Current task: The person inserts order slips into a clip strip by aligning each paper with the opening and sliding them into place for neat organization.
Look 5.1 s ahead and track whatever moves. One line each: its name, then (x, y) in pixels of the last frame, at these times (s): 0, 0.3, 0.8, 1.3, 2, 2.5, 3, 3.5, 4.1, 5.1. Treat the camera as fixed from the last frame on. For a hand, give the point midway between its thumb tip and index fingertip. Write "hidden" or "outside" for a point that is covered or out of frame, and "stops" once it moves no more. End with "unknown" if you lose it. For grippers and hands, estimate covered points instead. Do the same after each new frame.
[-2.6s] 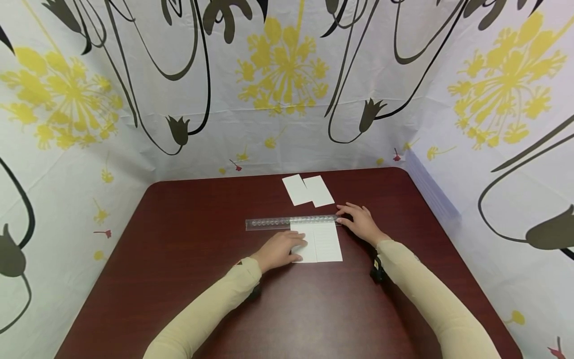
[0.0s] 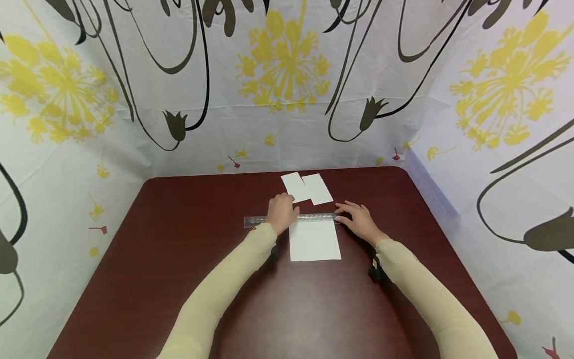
left hand: (301, 205) (301, 201) (299, 197) (295, 191) (294, 187) (291, 189) (287, 192) stops

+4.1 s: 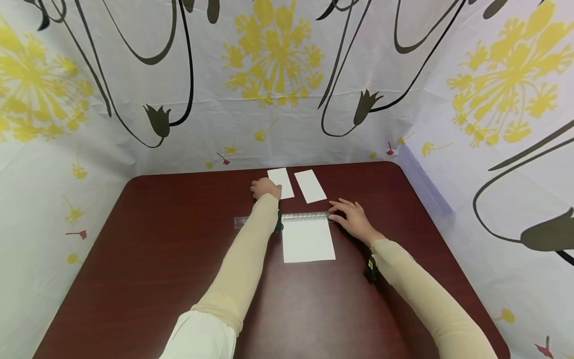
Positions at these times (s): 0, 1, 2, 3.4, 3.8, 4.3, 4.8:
white paper order slip: (281, 183) (282, 185) (279, 184) (273, 177) (260, 180) (247, 186) (237, 190)
left hand: (277, 186) (276, 188) (273, 189) (266, 184) (255, 185) (242, 192) (231, 198)

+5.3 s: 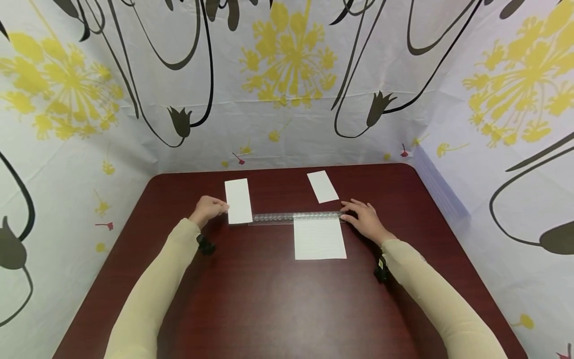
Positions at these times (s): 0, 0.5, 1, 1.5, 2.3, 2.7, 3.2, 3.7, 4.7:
white paper order slip: (239, 201) (234, 217) (232, 231) (234, 239) (241, 238) (244, 237) stops
left hand: (233, 207) (228, 224) (226, 238) (227, 244) (234, 242) (237, 242) (239, 242) (237, 241) (255, 248)

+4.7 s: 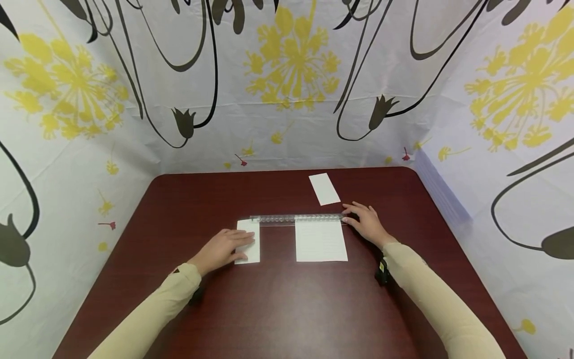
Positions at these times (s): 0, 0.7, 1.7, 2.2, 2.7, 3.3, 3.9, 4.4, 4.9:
white paper order slip: (248, 241) (250, 241) (257, 241) (261, 241) (265, 241) (269, 240) (272, 240) (275, 239) (277, 240)
left hand: (257, 249) (259, 251) (266, 250) (270, 250) (274, 250) (277, 250) (281, 250) (284, 250) (286, 249)

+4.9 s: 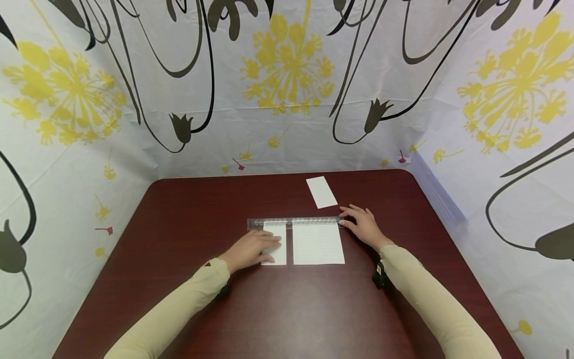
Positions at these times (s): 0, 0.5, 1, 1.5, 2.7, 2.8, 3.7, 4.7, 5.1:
left hand: (283, 252) (286, 252) (287, 252) (288, 252) (291, 247) (291, 242) (304, 223) (320, 200) (322, 197)

